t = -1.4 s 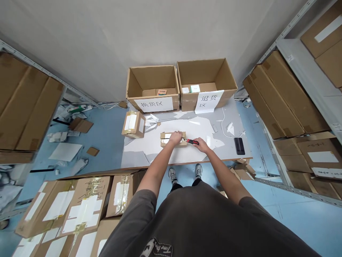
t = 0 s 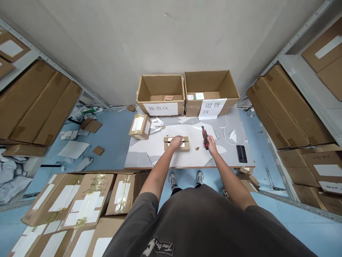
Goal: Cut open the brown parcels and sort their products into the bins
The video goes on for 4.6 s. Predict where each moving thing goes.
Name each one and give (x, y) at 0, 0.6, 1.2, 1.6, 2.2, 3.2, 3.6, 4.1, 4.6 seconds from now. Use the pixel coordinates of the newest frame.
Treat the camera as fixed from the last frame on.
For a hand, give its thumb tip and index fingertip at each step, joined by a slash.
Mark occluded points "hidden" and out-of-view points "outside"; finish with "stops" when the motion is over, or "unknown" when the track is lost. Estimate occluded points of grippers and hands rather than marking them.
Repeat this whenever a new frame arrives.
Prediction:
red and black utility knife: (205, 138) (213, 145) (218, 148) (219, 151) stops
left hand: (181, 141)/(182, 140) (180, 140)/(181, 139) (177, 143)/(177, 140) (172, 141)/(174, 140) (172, 135)/(173, 137) (173, 146)/(172, 142) (172, 150)/(172, 143) (171, 155)/(173, 145) (169, 160)/(172, 144)
right hand: (207, 136)/(205, 137) (213, 143)/(213, 146) (217, 150)/(219, 149) (205, 147)/(205, 143) (184, 150)/(182, 144) (184, 155)/(186, 149) (181, 153)/(185, 146) (185, 141)/(185, 140) (190, 134)/(189, 135)

